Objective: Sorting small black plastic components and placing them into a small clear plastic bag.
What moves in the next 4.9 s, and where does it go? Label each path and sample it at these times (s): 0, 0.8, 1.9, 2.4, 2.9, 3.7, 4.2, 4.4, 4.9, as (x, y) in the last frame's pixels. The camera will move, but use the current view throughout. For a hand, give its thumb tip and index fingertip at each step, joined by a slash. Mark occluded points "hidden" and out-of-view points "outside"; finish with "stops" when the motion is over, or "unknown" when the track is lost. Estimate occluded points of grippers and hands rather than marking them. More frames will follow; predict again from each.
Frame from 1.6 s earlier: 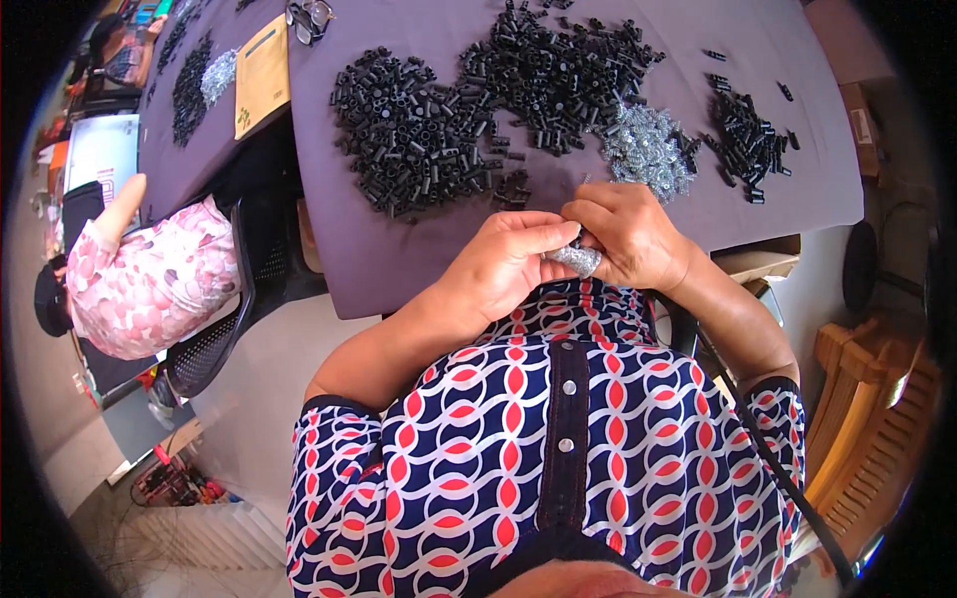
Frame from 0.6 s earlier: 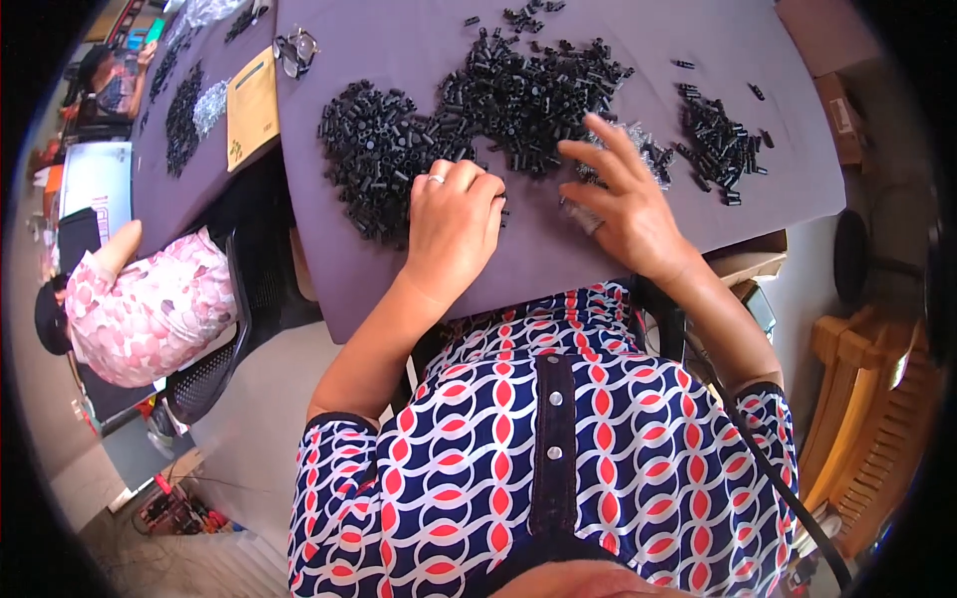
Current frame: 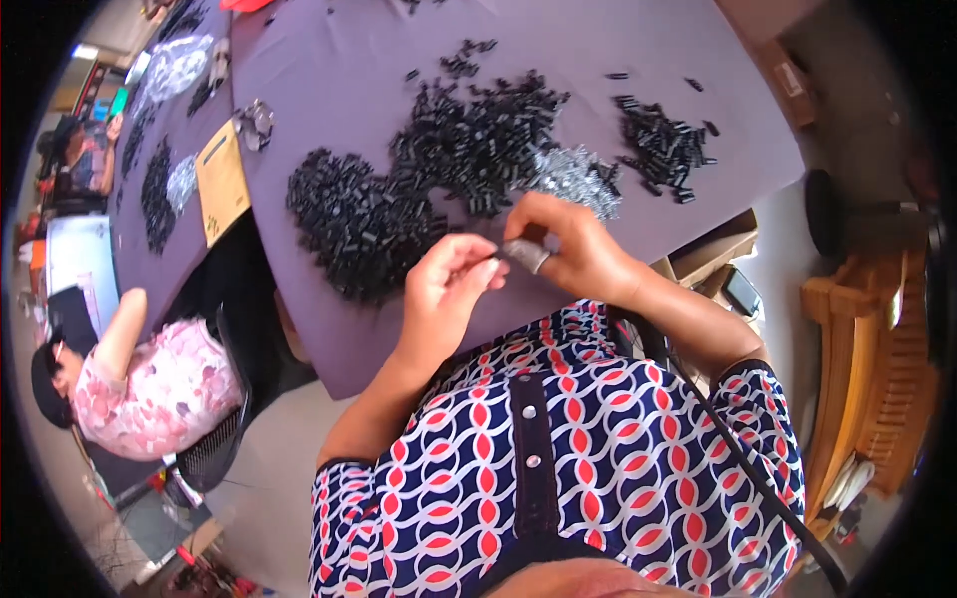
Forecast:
small black plastic component: (498, 253) (469, 256) (465, 268) (460, 286) (440, 298) (404, 271) (435, 273) (440, 275) (449, 287)
small black plastic insert: hidden hidden hidden hidden hidden (414, 266) (439, 268) (445, 270) hidden
left hand: (488, 262)/(489, 248) (464, 260)/(474, 249) (461, 275)/(464, 261) (449, 290)/(453, 278) (435, 301)/(446, 293) (394, 278)/(406, 271) (429, 279)/(433, 275) (436, 283)/(441, 278) (440, 289)/(452, 291)
right hand: (519, 255)/(515, 236) (487, 256)/(478, 247) (479, 269)/(472, 255) (478, 295)/(465, 279) (463, 306)/(440, 289) (430, 273)/(416, 259) (463, 270)/(440, 258) (467, 276)/(445, 263) (472, 291)/(455, 281)

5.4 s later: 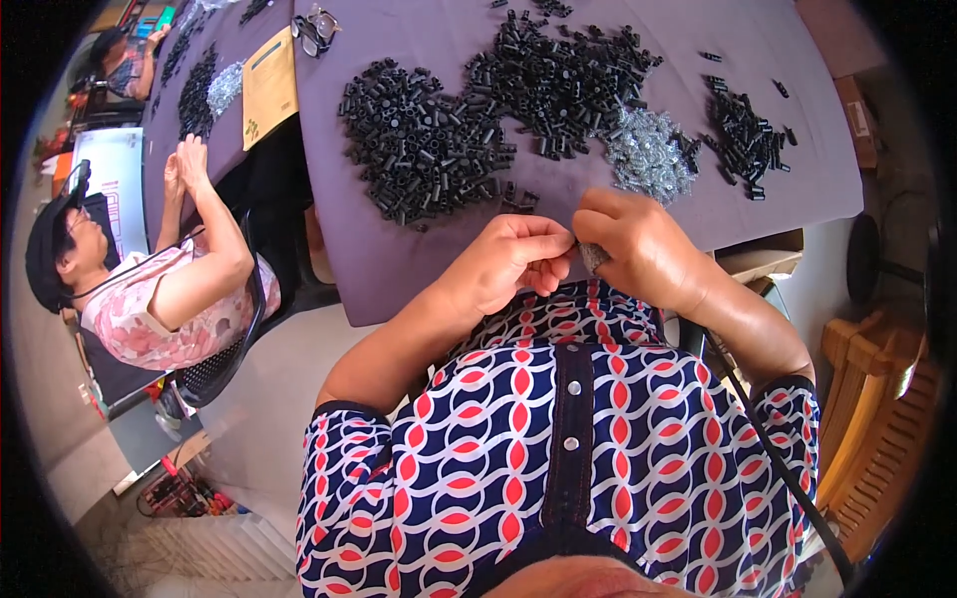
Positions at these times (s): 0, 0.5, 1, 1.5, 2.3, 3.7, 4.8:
small black plastic component: (574, 241) (568, 218) (563, 222) (572, 222) (586, 222) (589, 242) hidden
left hand: (564, 233)/(571, 249) (556, 223)/(563, 223) (564, 238)/(568, 235) (564, 243)/(575, 247) (571, 215)/(589, 221) (574, 236)/(592, 243) (602, 163)/(604, 153)
right hand: (600, 251)/(593, 236) (604, 212)/(584, 184) (576, 230)/(579, 219) (578, 253)/(585, 239) (581, 250)/(570, 199) (575, 259)/(571, 212) (655, 206)/(648, 194)

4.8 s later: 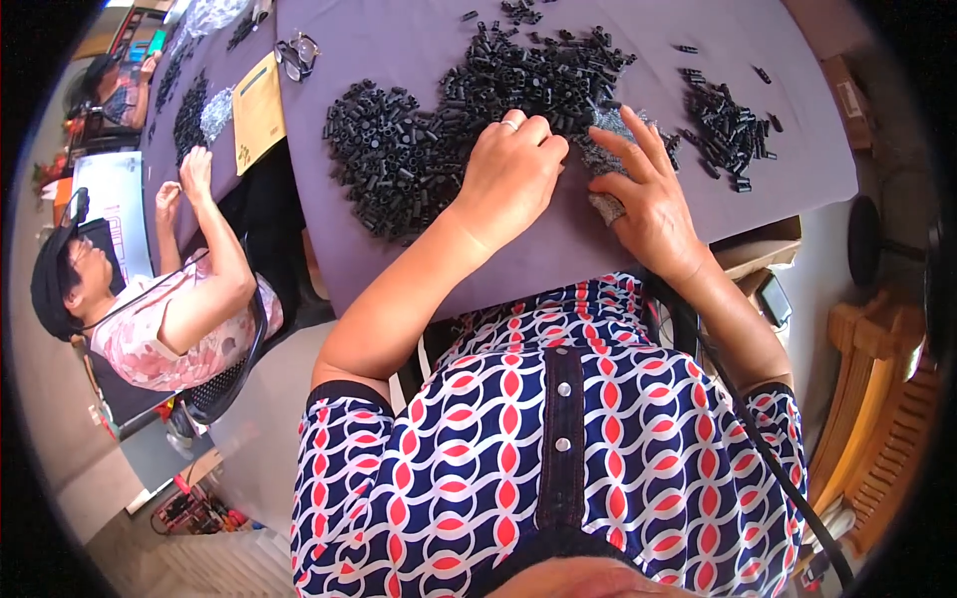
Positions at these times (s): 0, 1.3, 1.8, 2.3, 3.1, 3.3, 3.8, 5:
small black plastic component: hidden (496, 211) (522, 219) (504, 272) (437, 233) (448, 233) (491, 220) (498, 252)
small black plastic insert: hidden hidden hidden hidden hidden (472, 206) (504, 218) hidden
left hand: (553, 166)/(553, 157) (487, 205)/(491, 197) (509, 219)/(517, 204) (499, 276)/(509, 267) (420, 224)/(442, 242) (434, 222)/(454, 239) (475, 210)/(493, 228) (488, 242)/(501, 260)
right hand: (611, 202)/(601, 192) (560, 227)/(529, 210) (568, 240)/(536, 220) (542, 277)/(513, 264) (478, 215)/(453, 199) (481, 216)/(465, 198) (511, 227)/(504, 213) (527, 253)/(508, 241)

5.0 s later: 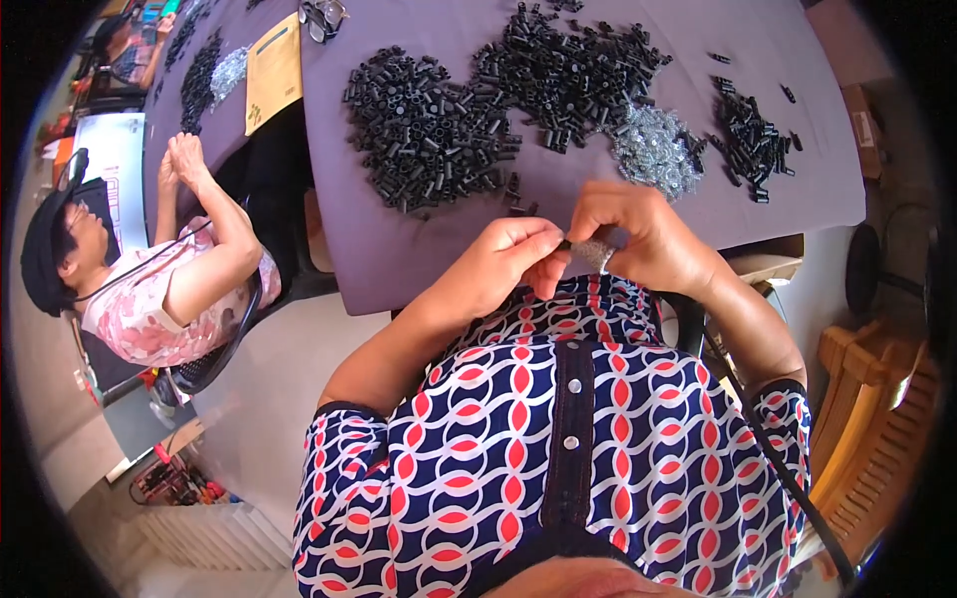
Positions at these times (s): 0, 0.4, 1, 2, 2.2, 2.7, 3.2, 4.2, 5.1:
small black plastic component: (564, 245) (571, 224) hidden (597, 225) (606, 220) (608, 236) hidden hidden hidden
left hand: (553, 233)/(562, 254) (555, 218)/(566, 240) (575, 222)/(584, 238) (584, 218)/(601, 220) (592, 222)/(612, 229) (595, 221)/(613, 228) (564, 192)/(566, 168) (544, 228)/(543, 202) (504, 213)/(513, 201)
right hand: (595, 250)/(581, 235) (613, 248)/(570, 212) (599, 240)/(602, 221) (590, 255)/(594, 204) (589, 263)/(595, 209) (595, 255)/(597, 216) (763, 130)/(776, 96) (660, 223)/(627, 181) (659, 188)/(642, 171)

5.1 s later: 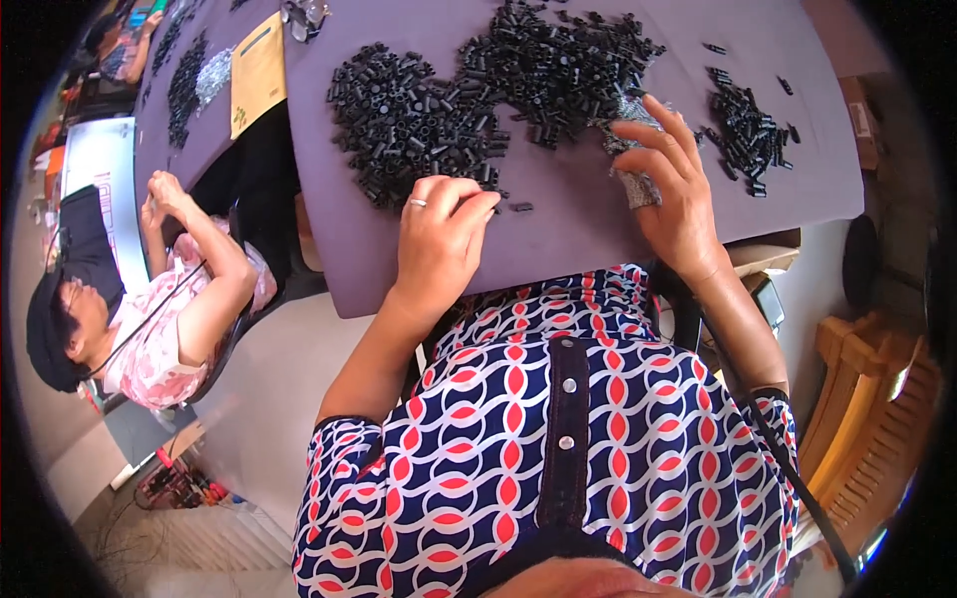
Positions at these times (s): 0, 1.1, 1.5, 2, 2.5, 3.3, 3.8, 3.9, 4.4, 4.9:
small metal spring: hidden (609, 188) (616, 181) (637, 187) (601, 174) hidden hidden hidden (563, 185) (563, 195)
left hand: (486, 212)/(494, 199) (598, 193)/(599, 178) (601, 184)/(597, 180) (626, 194)/(634, 177) (586, 178)/(584, 171) (441, 196)/(437, 187) (475, 200)/(468, 191) (484, 202)/(478, 193) (514, 203)/(509, 188) (520, 181)/(525, 172)
right hand: (648, 181)/(630, 163) (621, 198)/(615, 165) (634, 200)/(630, 158) (648, 196)/(648, 149) (634, 203)/(613, 155) (551, 203)/(512, 174) (577, 196)/(548, 172) (569, 198)/(541, 175) (598, 202)/(573, 173) (587, 209)/(569, 178)

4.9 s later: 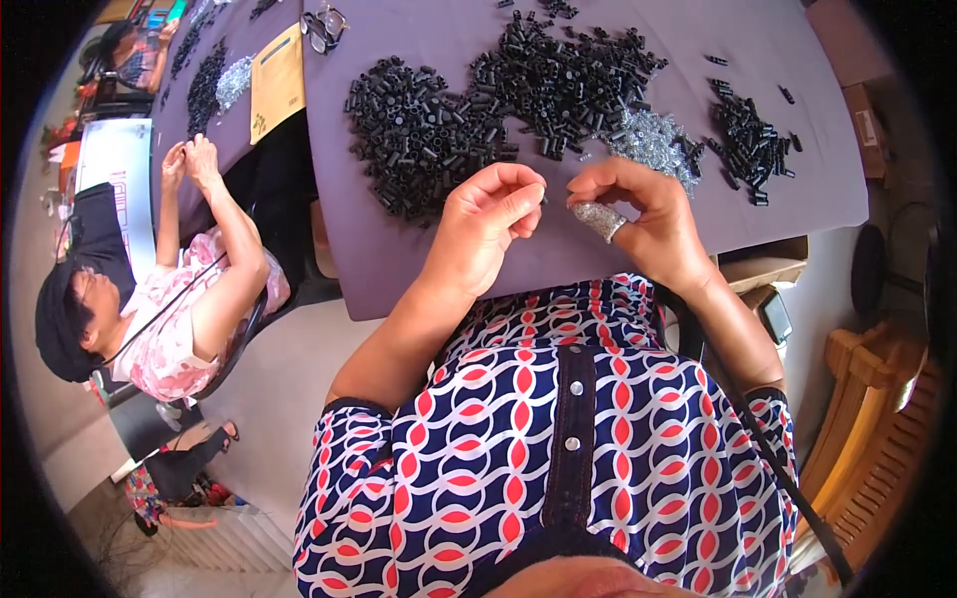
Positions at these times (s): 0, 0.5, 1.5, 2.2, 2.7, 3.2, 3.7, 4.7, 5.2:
small black plastic component: (541, 197) (580, 207) (478, 315) (425, 261) (425, 255) (464, 258) (506, 265) (515, 258) (533, 258)
small black plastic insert: hidden hidden hidden hidden hidden (499, 242) (516, 266) (525, 253) (539, 258)
left hand: (531, 191)/(537, 183) (562, 201)/(567, 191) (471, 310)/(483, 303) (416, 266)/(425, 263) (413, 258)/(424, 255) (456, 265)/(464, 257) (494, 276)/(499, 265) (512, 266)/(511, 252) (524, 271)/(526, 260)
right hand: (591, 216)/(575, 188) (614, 219)/(597, 184) (493, 332)/(479, 312) (532, 218)/(507, 199) (490, 254)/(474, 236) (506, 256)/(496, 236) (527, 277)/(519, 256) (535, 267)/(537, 252) (549, 272)/(548, 258)

